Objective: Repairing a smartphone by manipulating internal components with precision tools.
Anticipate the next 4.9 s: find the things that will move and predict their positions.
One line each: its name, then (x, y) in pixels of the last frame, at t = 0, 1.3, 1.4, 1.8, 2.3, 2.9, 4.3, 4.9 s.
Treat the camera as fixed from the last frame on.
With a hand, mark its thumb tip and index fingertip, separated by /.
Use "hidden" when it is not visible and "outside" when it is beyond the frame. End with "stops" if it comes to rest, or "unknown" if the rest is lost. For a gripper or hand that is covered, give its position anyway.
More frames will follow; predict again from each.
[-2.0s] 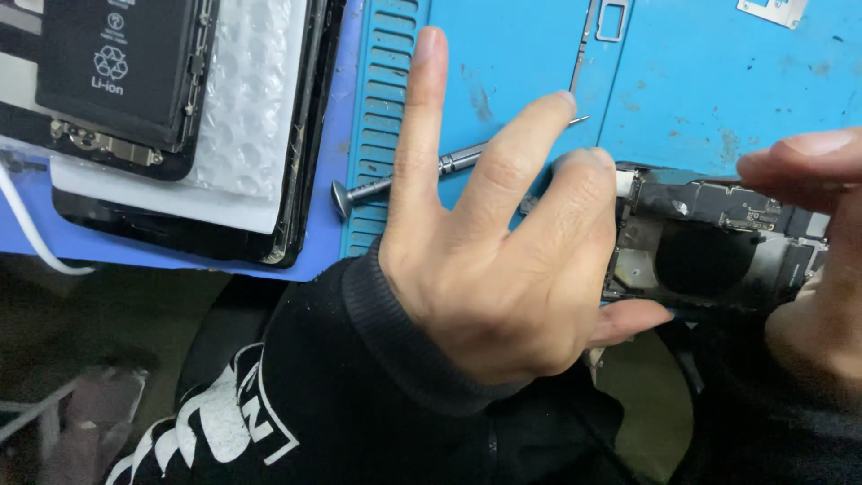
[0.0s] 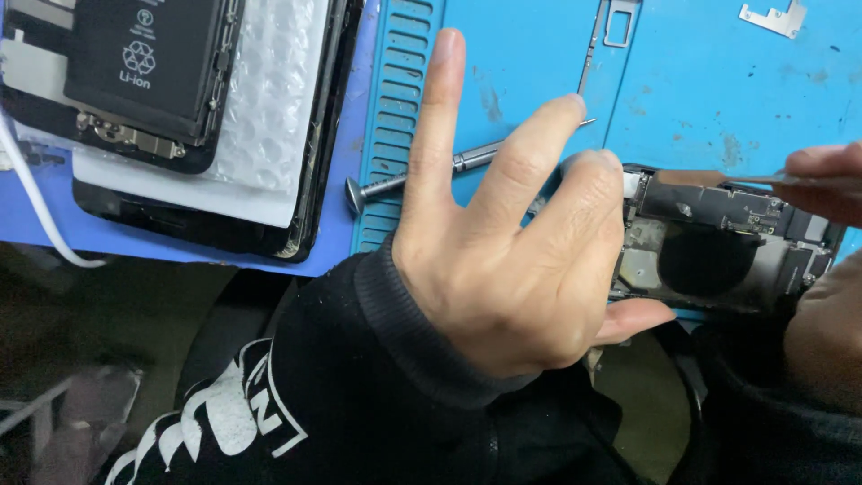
flat metal pry tool: (768, 179) (763, 192) (760, 191) (762, 192) (764, 192) (760, 192) (816, 176) (762, 192)
left hand: (632, 314)/(556, 200) (628, 313)/(553, 200) (643, 309)/(558, 194) (634, 312)/(558, 196) (616, 308)/(563, 196) (634, 303)/(557, 203) (613, 315)/(559, 207) (643, 321)/(559, 207)
right hand: (816, 200)/(823, 190) outside/(795, 210) (857, 212)/(787, 204) (818, 216)/(788, 217) (858, 228)/(808, 211) (847, 207)/(784, 204) (822, 218)/(810, 169) (837, 230)/(787, 213)

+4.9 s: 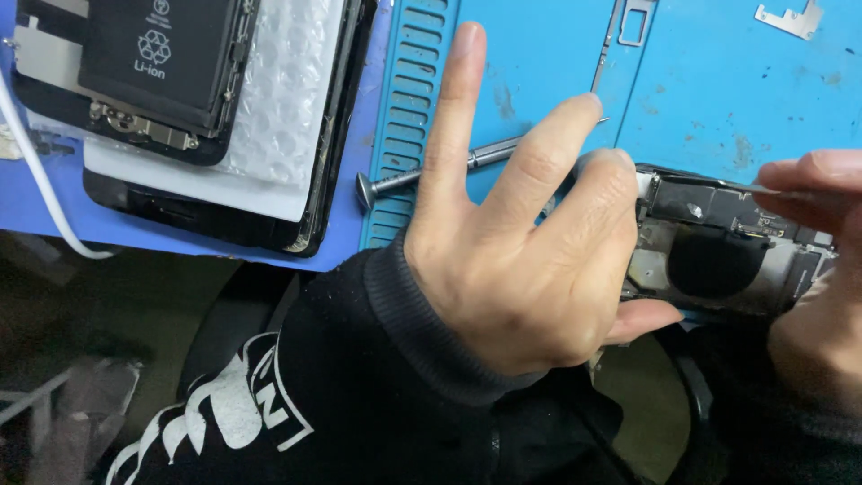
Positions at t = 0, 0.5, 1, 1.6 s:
left hand: (657, 318)/(574, 202) (655, 310)/(570, 202) (641, 309)/(572, 198) (634, 318)/(569, 206)
right hand: (846, 231)/(794, 213) (858, 228)/(784, 210) (840, 215)/(776, 182) (804, 218)/(814, 187)

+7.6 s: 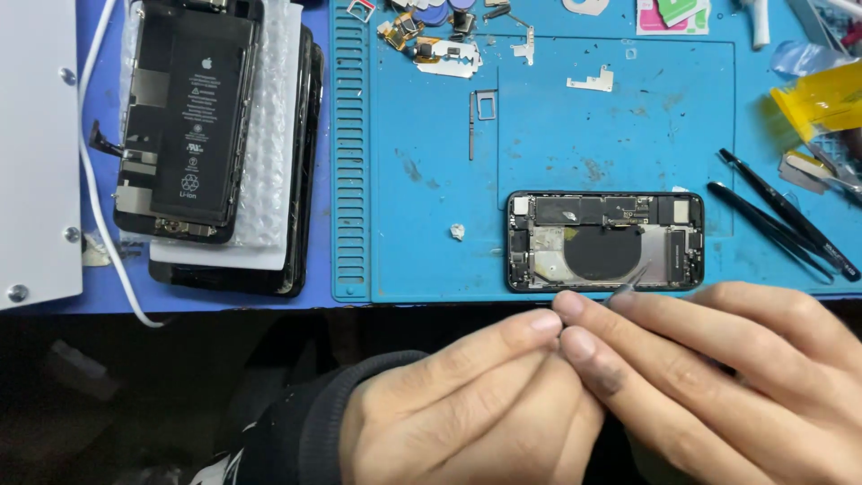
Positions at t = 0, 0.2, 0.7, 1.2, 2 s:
precision screwdriver: (613, 299) (715, 287) (685, 243) (658, 206) (647, 199)
left hand: (525, 352)/(563, 355) (536, 302)/(593, 315) (545, 323)/(491, 198) (525, 309)/(494, 202) (526, 307)/(488, 199)
right hand: (612, 383)/(576, 325) (711, 255)/(700, 203) unknown

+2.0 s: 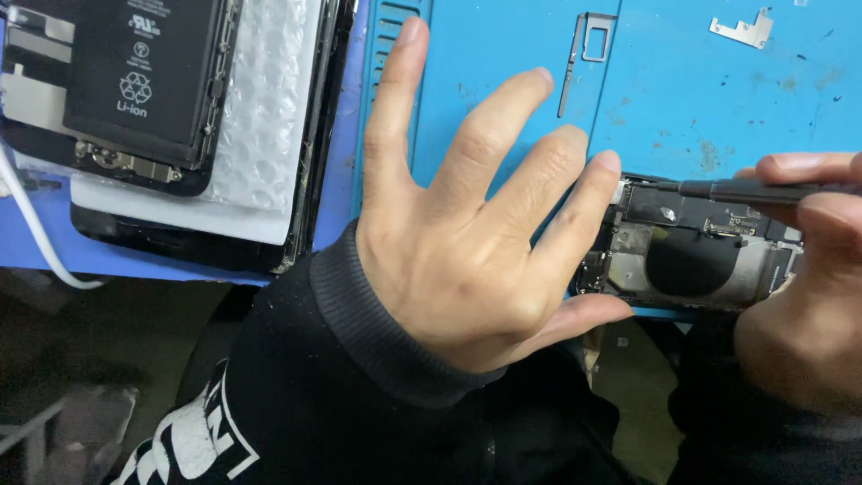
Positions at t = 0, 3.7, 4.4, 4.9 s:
precision screwdriver: (754, 191) hidden outside outside
left hand: (593, 316)/(577, 170) (626, 331)/(615, 191) (609, 326)/(590, 190) (607, 325)/(589, 185)

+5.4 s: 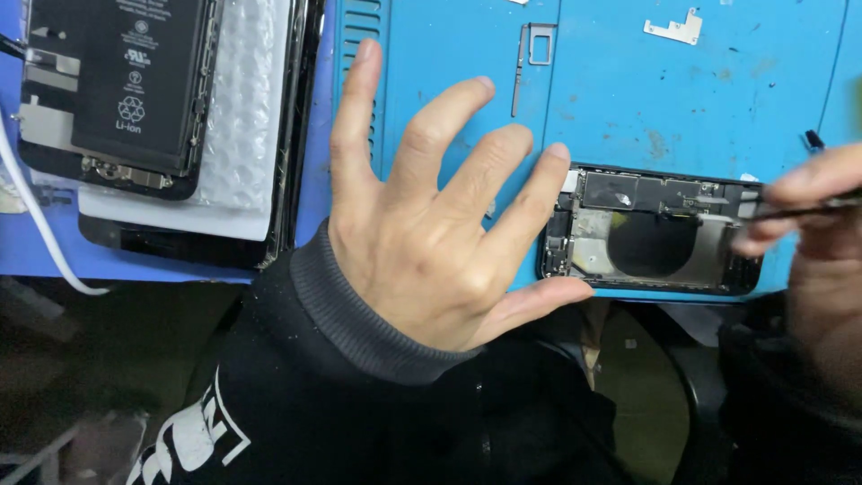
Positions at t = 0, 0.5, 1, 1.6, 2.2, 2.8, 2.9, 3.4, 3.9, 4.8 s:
black curved-tip tweezers: (801, 210) (645, 159) (638, 175) (620, 171) (619, 170) (621, 174) (620, 173) (616, 170) (633, 169) (762, 365)
left hand: (563, 298)/(536, 164) (540, 281)/(517, 149) (532, 256)/(504, 141) (530, 254)/(494, 144) (527, 257)/(494, 145) (519, 268)/(493, 148) (520, 269)/(493, 147) (522, 266)/(495, 143) (518, 271)/(493, 146) (540, 321)/(589, 365)
right hand: (807, 204)/(775, 205) (708, 202)/(694, 179) (697, 219)/(706, 225) (682, 209)/(697, 214) (683, 211)/(694, 211) (689, 215)/(697, 209) (688, 214)/(698, 209) (682, 208)/(697, 207) (709, 210)/(702, 202) (860, 367)/(799, 337)

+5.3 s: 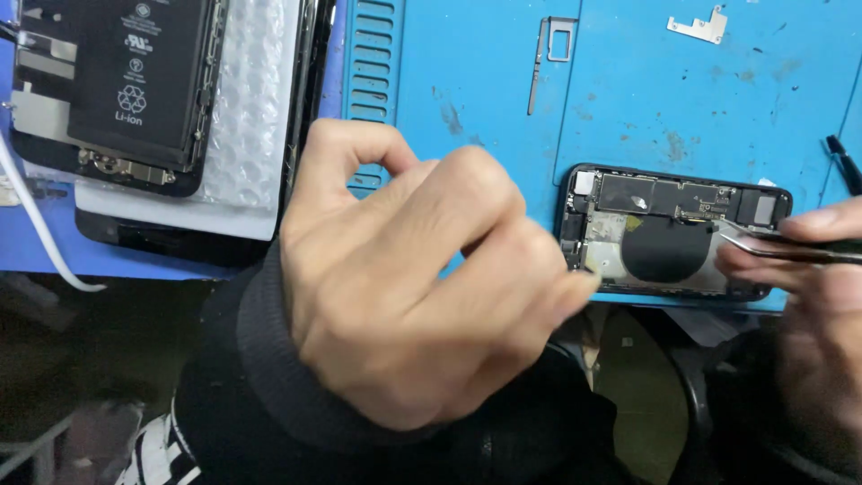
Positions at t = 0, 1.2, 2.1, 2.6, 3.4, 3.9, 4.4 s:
left hand: (552, 292)/(543, 281) (555, 284)/(530, 162) stops

